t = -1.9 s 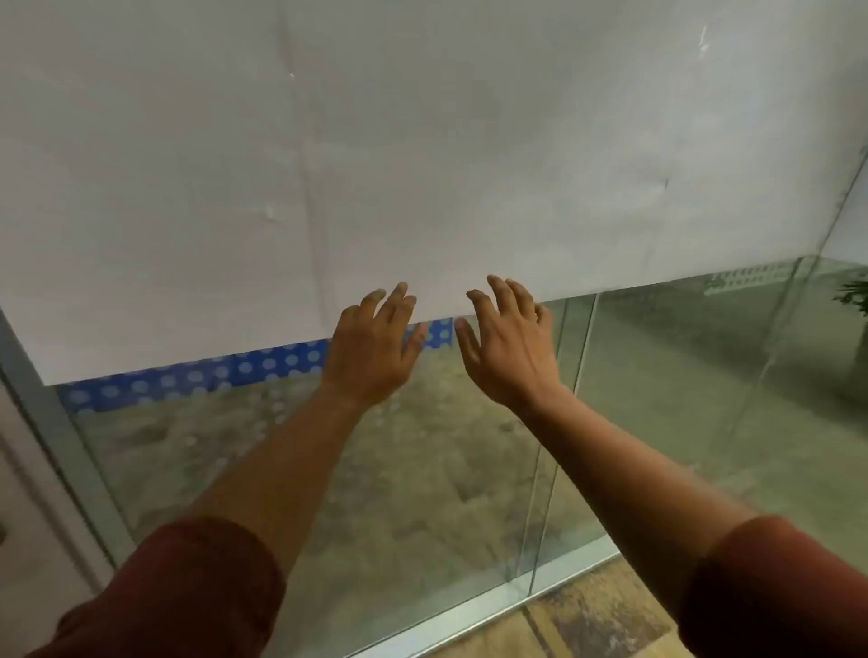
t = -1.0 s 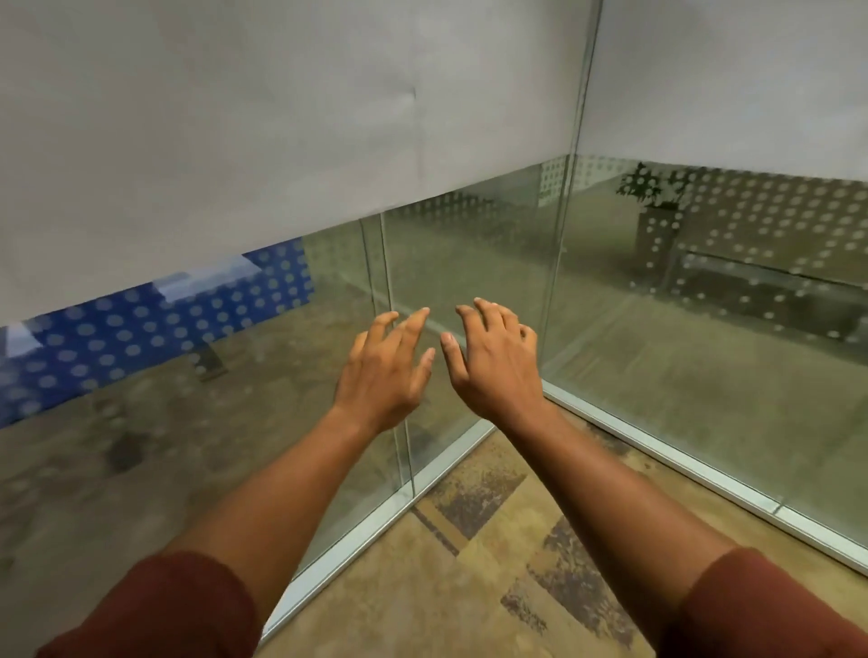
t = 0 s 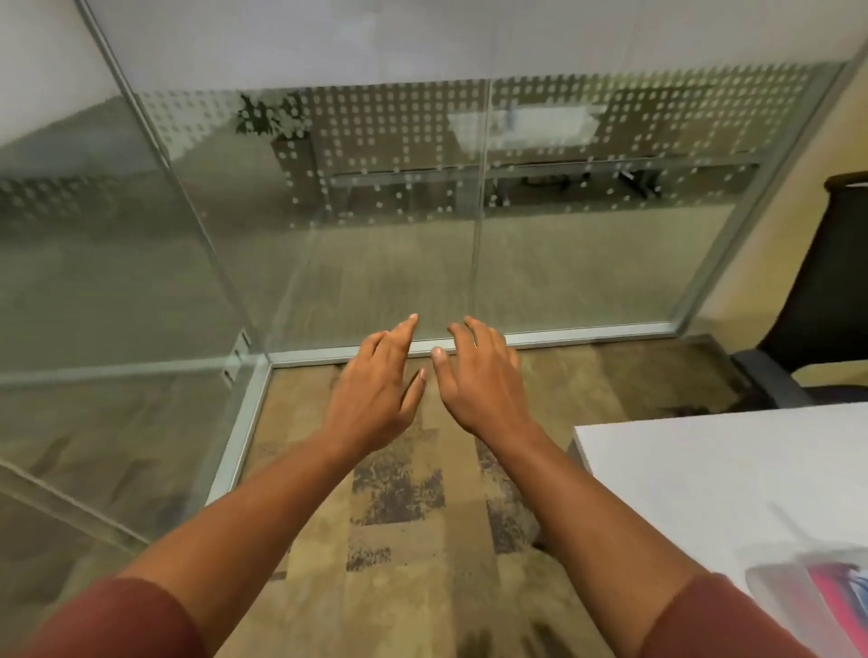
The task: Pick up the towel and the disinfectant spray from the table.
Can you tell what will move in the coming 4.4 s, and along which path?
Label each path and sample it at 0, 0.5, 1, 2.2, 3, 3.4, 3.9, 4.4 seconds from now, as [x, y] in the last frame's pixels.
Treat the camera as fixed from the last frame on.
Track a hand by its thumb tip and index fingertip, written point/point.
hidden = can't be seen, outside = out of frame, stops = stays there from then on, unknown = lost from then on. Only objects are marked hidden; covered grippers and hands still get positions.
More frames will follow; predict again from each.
pink and gray towel: [841, 601] [841, 601] [841, 601] outside [853, 640] outside outside outside
left hand: [423, 375]/[408, 318] [545, 402]/[545, 341] [738, 452]/[733, 410] outside outside outside outside outside
right hand: [440, 350]/[453, 330] [579, 388]/[594, 373] [756, 453]/[774, 445] outside outside outside outside outside

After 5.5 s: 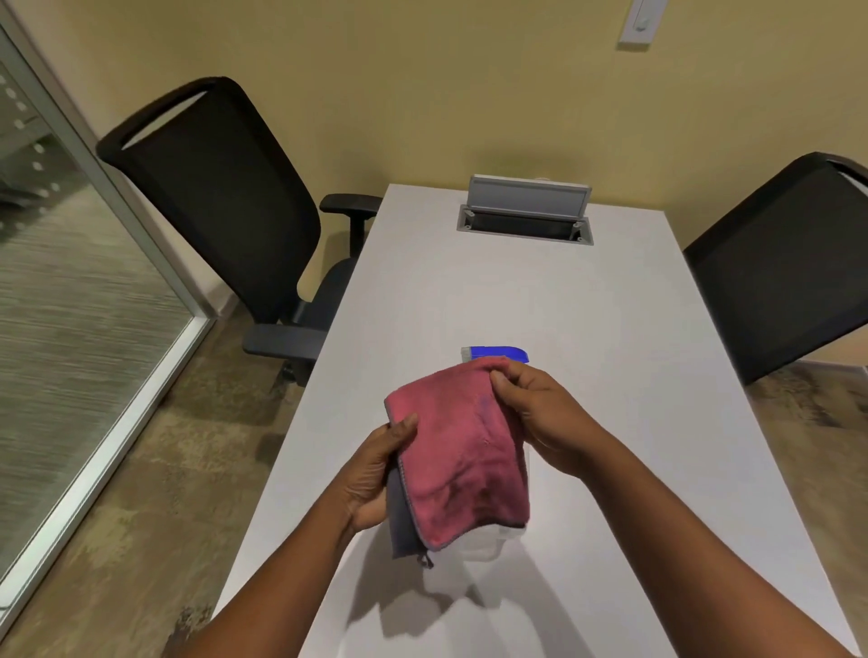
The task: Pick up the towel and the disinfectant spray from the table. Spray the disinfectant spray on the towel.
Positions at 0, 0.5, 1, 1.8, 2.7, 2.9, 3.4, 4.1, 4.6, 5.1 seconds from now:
pink and gray towel: [457, 454] [436, 453] [425, 464] [420, 400] [407, 391] [408, 393] [404, 393] [404, 396] [406, 391] [389, 393]
blue spray bottle: [496, 354] [496, 354] [487, 403] [515, 453] [536, 507] [539, 496] [526, 533] [495, 511] [505, 510] [504, 485]
left hand: [428, 434]/[445, 430] [411, 421]/[446, 433] [390, 420]/[432, 436] [378, 360]/[421, 370] [366, 352]/[413, 357] [365, 352]/[412, 358] [357, 353]/[406, 358] [359, 356]/[411, 367] [356, 352]/[404, 359] [339, 353]/[389, 355]
right hand: [488, 370]/[463, 367] [469, 387]/[459, 396] [481, 383]/[486, 372] [477, 369]/[473, 375] [484, 413]/[499, 438] [492, 402]/[505, 425] [470, 442]/[490, 470] [446, 408]/[459, 436] [455, 413]/[473, 445] [486, 402]/[488, 397]

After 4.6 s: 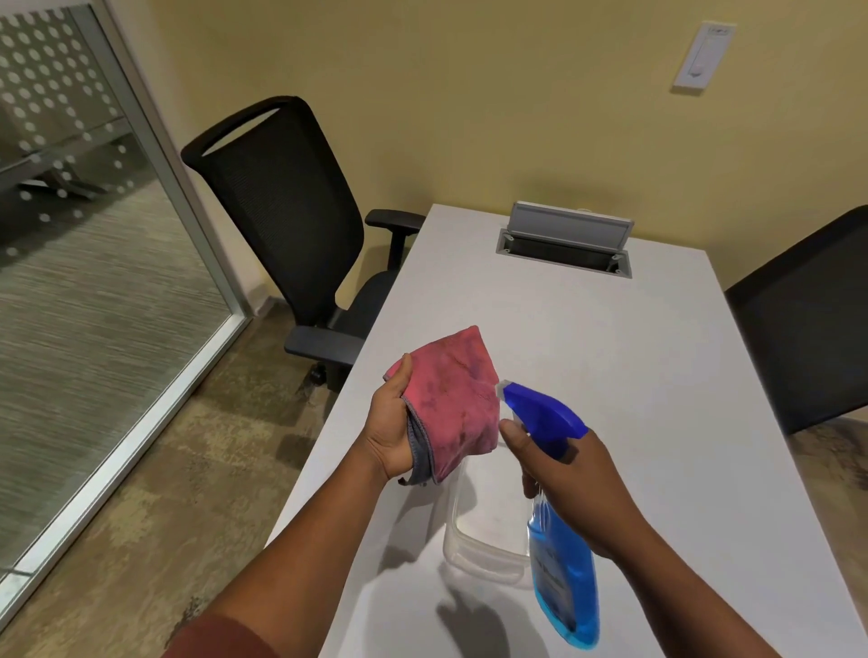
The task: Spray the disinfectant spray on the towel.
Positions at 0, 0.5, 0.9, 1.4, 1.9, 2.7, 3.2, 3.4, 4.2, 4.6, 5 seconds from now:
pink and gray towel: [448, 402] [433, 401] [413, 426] [405, 444] [422, 436] [427, 443] [430, 444] [433, 439] [481, 458] [552, 520] outside
blue spray bottle: [557, 522] [557, 498] [535, 434] [515, 426] [521, 423] [517, 424] [520, 424] [521, 421] [526, 408] stops
left hand: [405, 358]/[448, 370] [389, 358]/[436, 365] [371, 380]/[418, 388] [360, 399]/[405, 404] [375, 393]/[417, 394] [378, 396]/[423, 399] [383, 395]/[430, 403] [386, 389]/[432, 397] [450, 390]/[506, 421] [544, 440]/[560, 461] [775, 564]/[770, 597]
right hand: [510, 424]/[521, 458] [542, 417]/[539, 413] [514, 405]/[517, 387] [498, 406]/[494, 387] [519, 386]/[528, 385] [506, 385]/[517, 371] [513, 385]/[525, 383] [512, 396]/[522, 390] [529, 421]/[512, 429] [606, 508]/[581, 500] outside/[785, 645]

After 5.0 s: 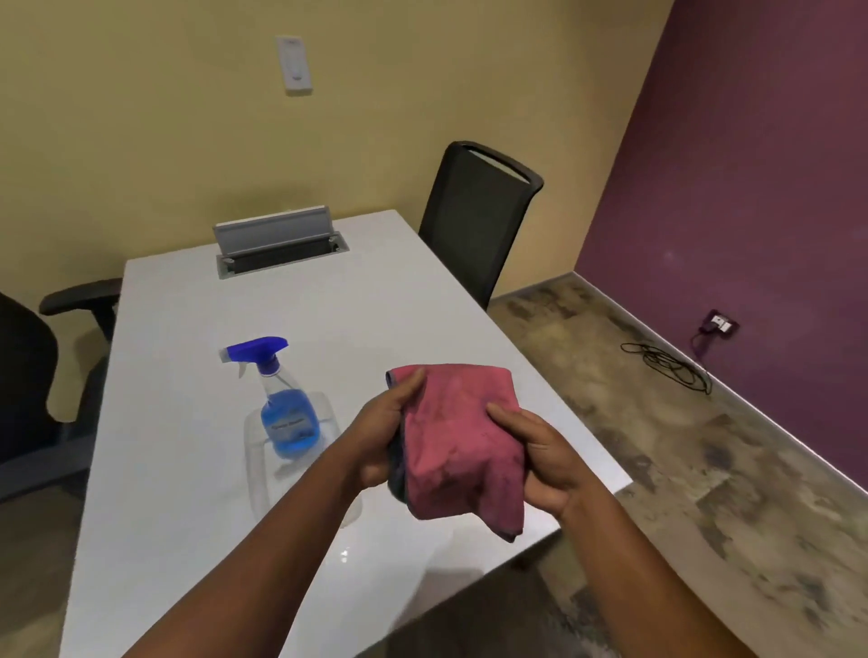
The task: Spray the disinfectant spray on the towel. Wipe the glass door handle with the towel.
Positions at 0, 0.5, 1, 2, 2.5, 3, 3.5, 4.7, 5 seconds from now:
pink and gray towel: [458, 444] [692, 464] outside outside outside hidden hidden hidden hidden
left hand: [428, 369]/[449, 392] [652, 390]/[672, 406] [855, 417]/outside outside outside unknown
right hand: [480, 410]/[462, 412] [733, 435]/[706, 423] outside outside unknown

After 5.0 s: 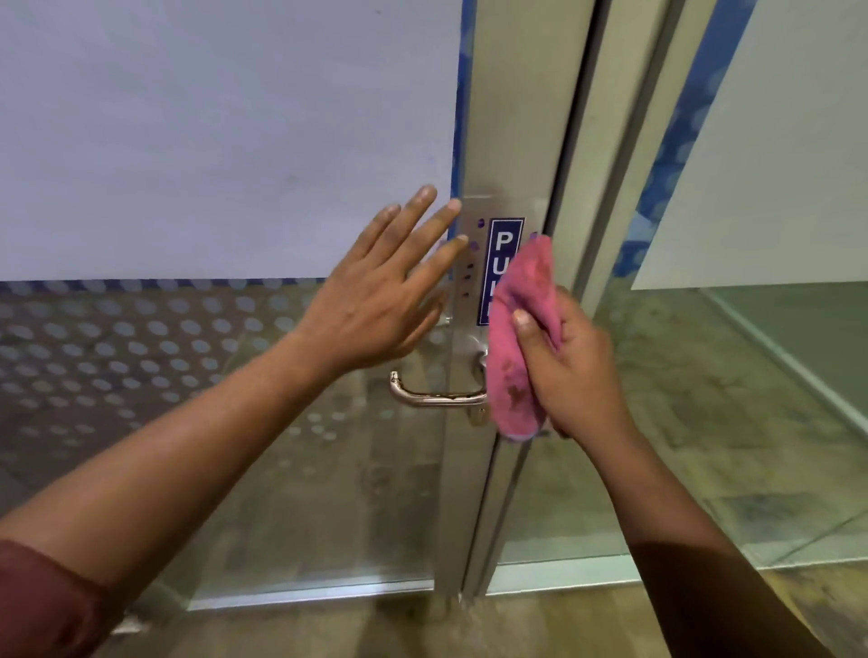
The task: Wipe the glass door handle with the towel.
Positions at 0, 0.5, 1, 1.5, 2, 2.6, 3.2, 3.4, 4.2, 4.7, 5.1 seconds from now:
pink and gray towel: [517, 336] [491, 231] [463, 259] [499, 253] [472, 298] [471, 307] [487, 292] [487, 309] [505, 312] [512, 310] [505, 359]
left hand: [441, 282]/[448, 230] [421, 228]/[444, 165] [416, 228]/[450, 174] [421, 233]/[449, 171] [420, 235]/[448, 175] stops
right hand: [519, 311]/[512, 284] [493, 254]/[489, 201] [477, 287]/[469, 240] [511, 266]/[500, 210] [477, 323]/[472, 285] [475, 337]/[468, 298] [491, 325]/[487, 283] [490, 337]/[486, 293] [515, 289]/[516, 270] [521, 282]/[526, 259] [513, 312]/[508, 298]

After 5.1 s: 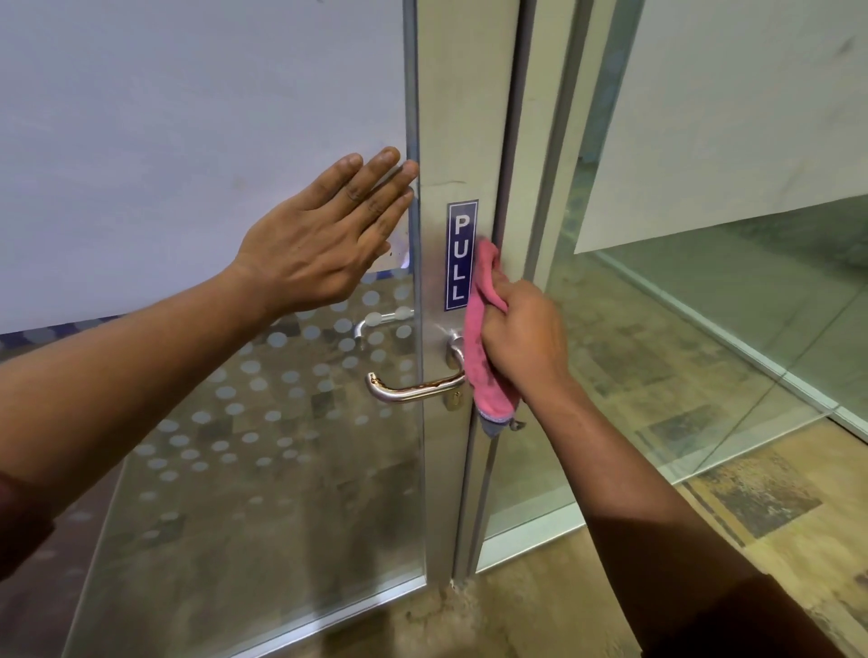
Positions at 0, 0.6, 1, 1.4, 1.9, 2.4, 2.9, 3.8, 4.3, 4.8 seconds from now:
pink and gray towel: [481, 336] [455, 279] [465, 311] [475, 261] [477, 318] [467, 387] [478, 371] [480, 366] [498, 403] [493, 422]
right hand: [482, 290]/[472, 279] [464, 251]/[449, 241] [473, 277]/[450, 241] [483, 236]/[480, 195] [481, 278]/[466, 255] [475, 337]/[458, 347] [478, 314]/[469, 327] [479, 366]/[450, 345] [483, 363]/[449, 349] [474, 376]/[437, 357]

